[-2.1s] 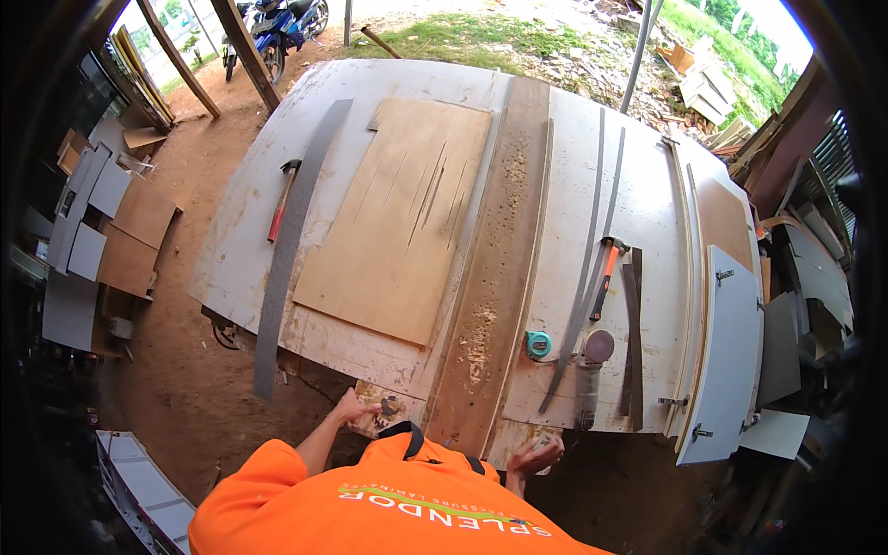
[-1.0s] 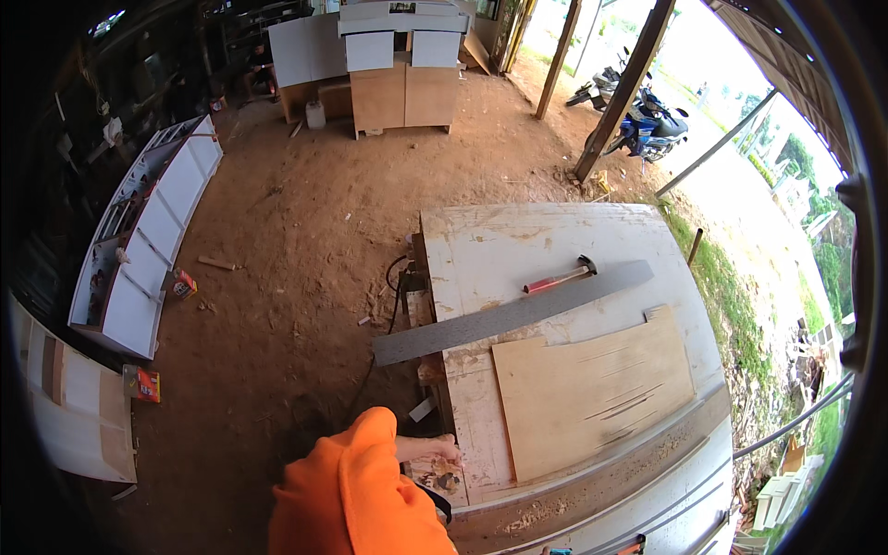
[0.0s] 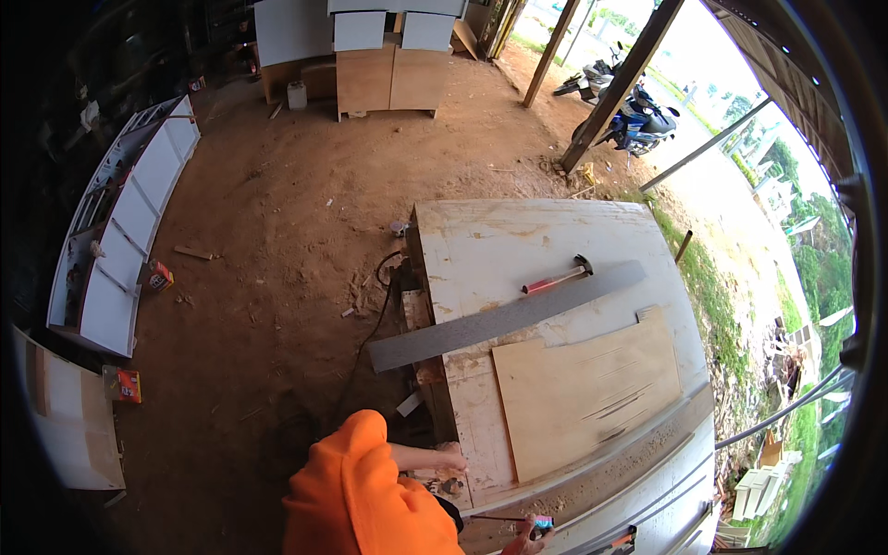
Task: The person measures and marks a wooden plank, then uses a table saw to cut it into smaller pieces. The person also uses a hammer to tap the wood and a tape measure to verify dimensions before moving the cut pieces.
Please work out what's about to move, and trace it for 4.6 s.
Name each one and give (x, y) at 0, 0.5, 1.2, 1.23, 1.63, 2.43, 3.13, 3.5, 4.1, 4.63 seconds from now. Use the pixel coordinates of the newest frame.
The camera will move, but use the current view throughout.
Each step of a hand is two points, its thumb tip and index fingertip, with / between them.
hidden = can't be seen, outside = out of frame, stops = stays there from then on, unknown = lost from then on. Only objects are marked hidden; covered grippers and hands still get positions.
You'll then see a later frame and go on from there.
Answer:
teal and pink tape measure: (541, 526) (503, 505) (541, 506) (544, 507) (549, 523) (542, 522) (585, 405) (591, 399) stops
left hand: (466, 466)/(453, 441) (522, 491)/(507, 504) (542, 507)/(529, 508) (545, 508)/(533, 510) (552, 510)/(542, 521) (552, 517)/(528, 519) (572, 410)/(565, 394) (583, 405)/(579, 391) (584, 405)/(580, 392) (584, 410)/(581, 399)
right hand: (538, 513)/(542, 517) (489, 497)/(506, 502) (542, 508)/(531, 509) (546, 508)/(535, 508) (559, 521)/(556, 518) (538, 520)/(522, 523) (589, 470)/(582, 472) (579, 519)/(585, 522) (562, 521)/(573, 522) (562, 526)/(573, 526)

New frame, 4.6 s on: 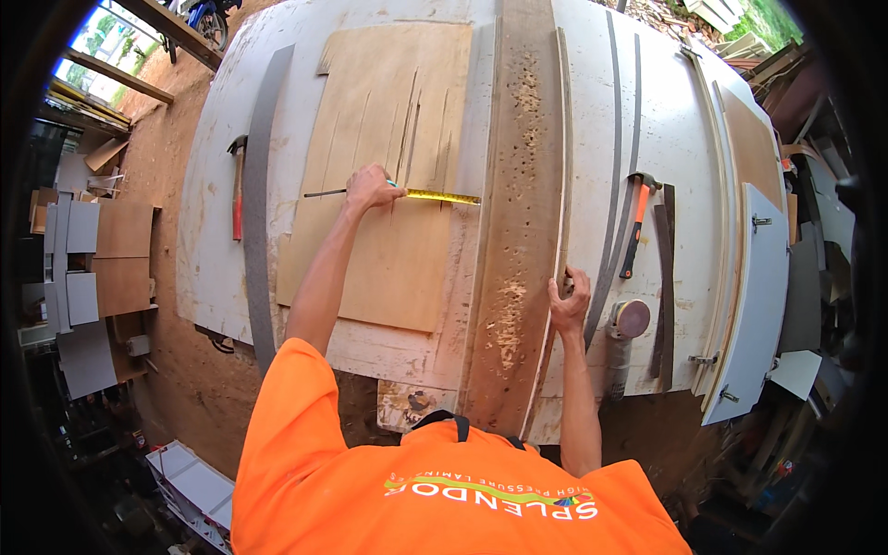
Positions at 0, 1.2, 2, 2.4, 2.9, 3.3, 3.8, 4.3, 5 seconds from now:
teal and pink tape measure: (387, 185) (388, 189) (385, 190) (382, 189) (383, 189) (383, 190) (368, 300) (467, 382) (569, 348)
left hand: (399, 193)/(383, 193) (400, 195)/(385, 197) (397, 194)/(383, 192) (394, 194)/(381, 191) (396, 193)/(383, 192) (396, 193)/(383, 190) (386, 286)/(372, 293) (454, 372)/(457, 360) (486, 304)/(463, 274)
right hand: (554, 281)/(565, 267) (564, 252)/(583, 232) (554, 253)/(568, 230) unknown

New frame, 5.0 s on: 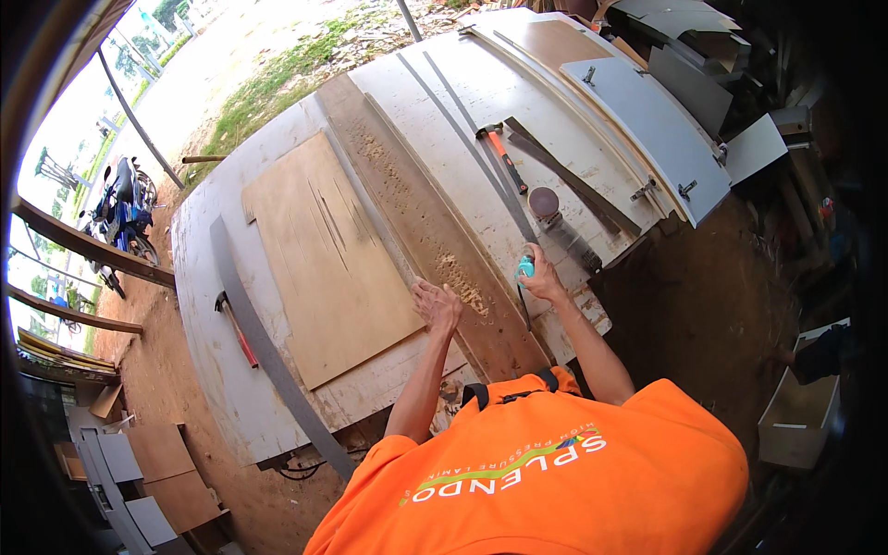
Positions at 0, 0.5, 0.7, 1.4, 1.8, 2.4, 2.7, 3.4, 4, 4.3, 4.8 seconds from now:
teal and pink tape measure: (527, 266) (513, 255) stops
orange-handled claw hammer: (504, 154) (504, 154) (501, 151) (414, 135) (384, 165) (432, 197) (494, 317) (483, 297) (482, 294) (482, 298) (471, 308)
left hand: (448, 286)/(417, 278) (418, 265)/(402, 269) (419, 267)/(404, 272) (423, 266)/(412, 273) (426, 266)/(416, 273) (425, 263)/(412, 269) (444, 327)/(427, 322) (505, 379)/(463, 355) stops
right hand: (522, 275)/(531, 245) (490, 187)/(494, 168) (504, 176)/(517, 163) (418, 150)/(427, 161) (387, 178)/(398, 183) (438, 218)/(446, 228) (504, 334)/(514, 341) (486, 321)/(496, 323) (486, 318)/(494, 317) (491, 321)/(499, 323) (483, 326)/(494, 326)

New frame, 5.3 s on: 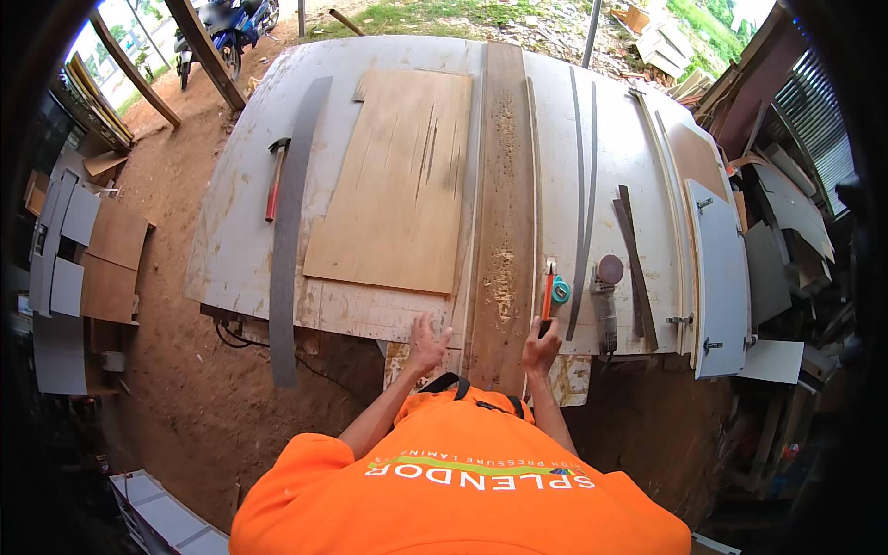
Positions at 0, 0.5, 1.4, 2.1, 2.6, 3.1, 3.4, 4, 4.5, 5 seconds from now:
orange-handled claw hammer: (548, 296) (559, 245) (566, 236) stops
notched plywood sheet: (398, 178) (395, 177) (401, 196) (403, 193) (404, 193) (405, 188) (408, 178) (405, 197) (402, 196) (399, 189)
left hand: (450, 330)/(427, 310) (398, 255)/(395, 286) (412, 306)/(412, 305) (411, 305)/(412, 304) (411, 306)/(412, 305) (411, 295)/(409, 299) (416, 282)/(413, 288) (416, 308)/(414, 310) (409, 307)/(409, 308) (402, 296)/(403, 300)
right hand: (539, 315)/(542, 323) (553, 259)/(565, 255) (463, 280)/(451, 289) (459, 283)/(456, 298) (462, 286)/(459, 302) (463, 275)/(456, 288) (465, 263)/(459, 276) (465, 290)/(458, 305) (459, 291)/(451, 302) (452, 280)/(447, 296)

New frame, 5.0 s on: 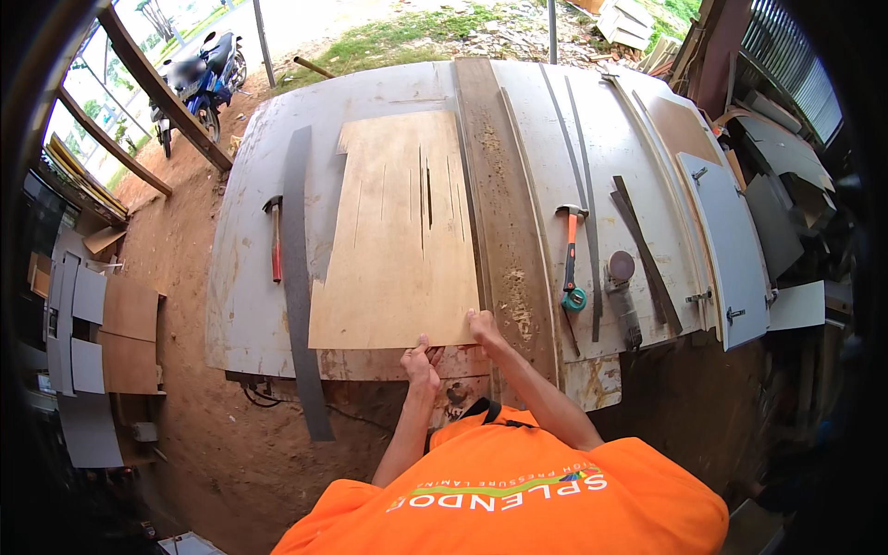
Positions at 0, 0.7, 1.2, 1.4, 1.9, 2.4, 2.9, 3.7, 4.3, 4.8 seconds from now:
left hand: (422, 334)/(424, 338) (430, 338)/(431, 339) (428, 347)/(429, 350) (428, 351)/(429, 353) (430, 354)/(435, 367) (453, 367)/(434, 334) (368, 376)/(353, 385) (336, 376)/(345, 406) (320, 381)/(327, 385) (323, 384)/(331, 384)
right hand: (468, 309)/(466, 324) (476, 311)/(471, 320) (471, 322)/(469, 330) (471, 327)/(474, 336) (472, 367)/(488, 358) (475, 372)/(472, 345) (470, 368)/(458, 348) (472, 356)/(462, 346) stops

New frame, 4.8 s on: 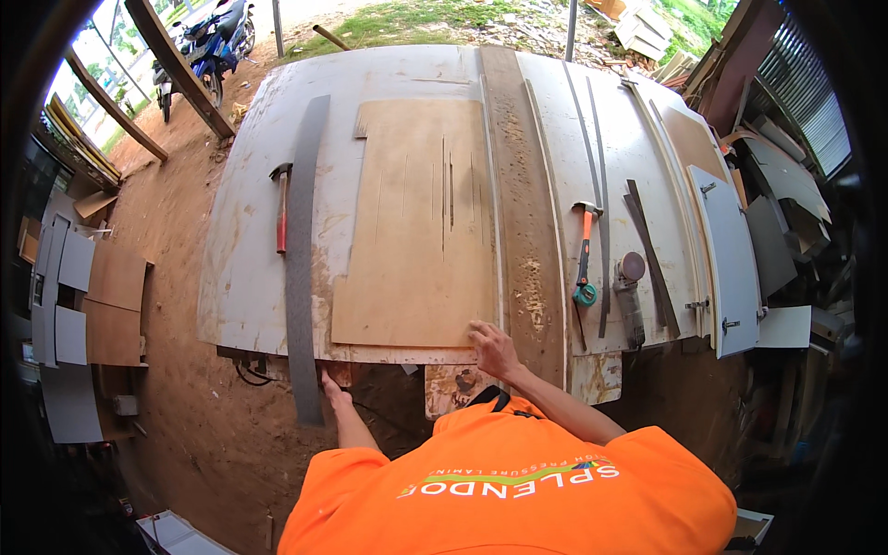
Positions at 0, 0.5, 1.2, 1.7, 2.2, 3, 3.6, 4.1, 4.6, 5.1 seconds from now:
wide laminate strip, grey back and woodgrain face: (298, 253) (298, 253) (298, 253) (297, 253) (296, 255) (373, 286) (460, 347) (464, 427) (481, 417) (481, 413)
left hand: (320, 364)/(326, 364) (319, 365)/(326, 361) (340, 382)/(342, 397) (319, 373)/(293, 379) (322, 393)/(283, 383) (411, 401)/(437, 383) (429, 371)/(431, 363) (443, 382)/(442, 389) (469, 375)/(464, 384) (470, 366)/(459, 366)
right hand: (480, 346)/(473, 335) (480, 347)/(473, 335) (481, 348)/(472, 337) (480, 348)/(472, 335) (475, 352)/(467, 334) (418, 362)/(419, 351) (546, 440)/(545, 434) outside outside outside

